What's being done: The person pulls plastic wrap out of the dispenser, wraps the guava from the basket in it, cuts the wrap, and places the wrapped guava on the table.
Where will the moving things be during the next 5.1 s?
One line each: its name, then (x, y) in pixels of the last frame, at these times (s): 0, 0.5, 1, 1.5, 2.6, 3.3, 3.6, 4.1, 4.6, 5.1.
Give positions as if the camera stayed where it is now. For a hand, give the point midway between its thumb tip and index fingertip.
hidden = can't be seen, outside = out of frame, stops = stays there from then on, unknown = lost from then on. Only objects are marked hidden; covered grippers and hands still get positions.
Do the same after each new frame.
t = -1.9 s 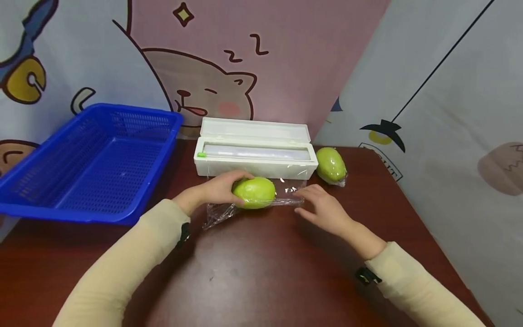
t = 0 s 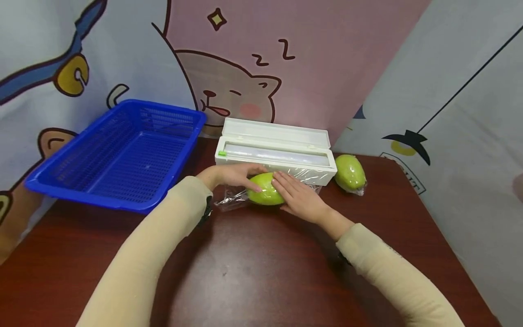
green guava: (266, 189) (268, 187) (271, 184) stops
clear plastic wrap sheet: (268, 189) (268, 187) (271, 183) stops
left hand: (272, 183) (269, 173) (262, 193) (271, 178) stops
right hand: (283, 196) (283, 190) (284, 186) (286, 183) stops

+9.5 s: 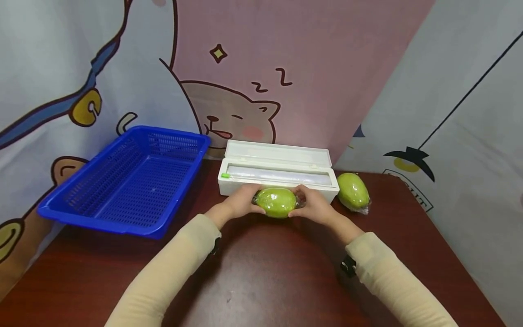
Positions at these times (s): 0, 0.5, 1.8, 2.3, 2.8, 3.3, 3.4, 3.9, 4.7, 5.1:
left hand: (272, 202) (273, 201) (263, 190) (236, 173) stops
right hand: (295, 204) (293, 205) (296, 203) (291, 199) (283, 188) (250, 171) (247, 169) (237, 172) (234, 175) (235, 176)

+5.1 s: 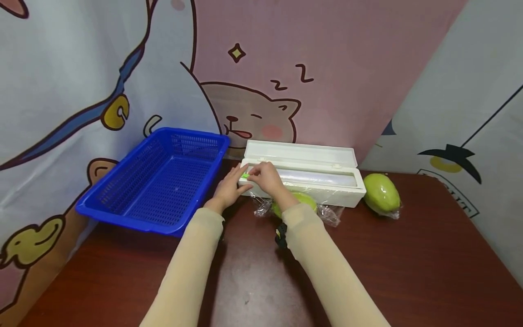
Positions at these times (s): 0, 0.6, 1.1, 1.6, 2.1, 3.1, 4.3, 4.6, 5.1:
small green slide cutter: (245, 176) (246, 175) (250, 176) (266, 177) (272, 178) (297, 181) (321, 183) (324, 184) (333, 184)
right hand: (253, 177) (254, 177) (259, 178) (274, 180) (281, 180) (305, 183) (331, 184) (335, 184) (342, 185)

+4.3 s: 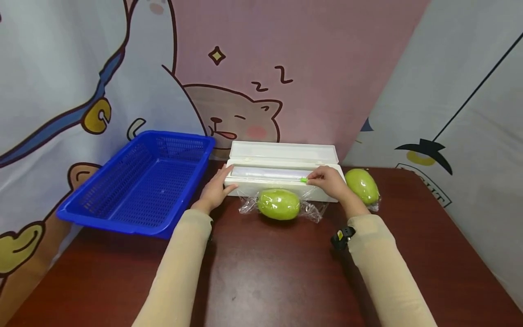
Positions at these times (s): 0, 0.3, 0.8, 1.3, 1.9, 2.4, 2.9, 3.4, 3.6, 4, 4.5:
small green slide cutter: (304, 180) (307, 180) (315, 181) (315, 181) (318, 181) (335, 182) (340, 182) (340, 181) (340, 181) (340, 182) hidden
right hand: (314, 181) (317, 181) (324, 181) (325, 181) (327, 182) (345, 183) (352, 183) (352, 182) (351, 182) (342, 184) (340, 188)

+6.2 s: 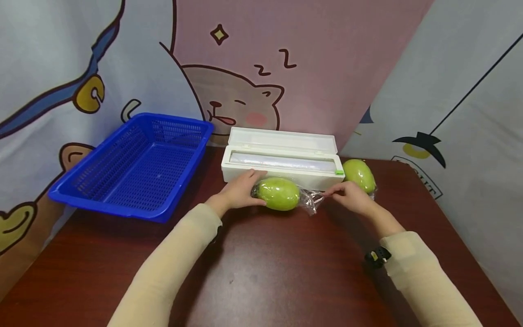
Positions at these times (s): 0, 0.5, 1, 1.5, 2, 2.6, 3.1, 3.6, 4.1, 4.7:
green guava: (279, 193) (278, 196) (276, 196) (276, 197) (296, 194) (289, 189) (291, 184) (286, 185) (286, 186) (276, 168)
clear plastic wrap sheet: (284, 194) (285, 197) (276, 196) (274, 197) (291, 193) (289, 188) (289, 183) (285, 183) (286, 186) (290, 170)
left hand: (273, 188) (274, 194) (274, 195) (268, 195) (262, 192) (276, 167) (269, 167) (279, 171) (285, 185) (275, 172)
right hand: (334, 196) (328, 178) (287, 195) (288, 199) (308, 196) (301, 192) (304, 188) (298, 189) (300, 186) (335, 171)

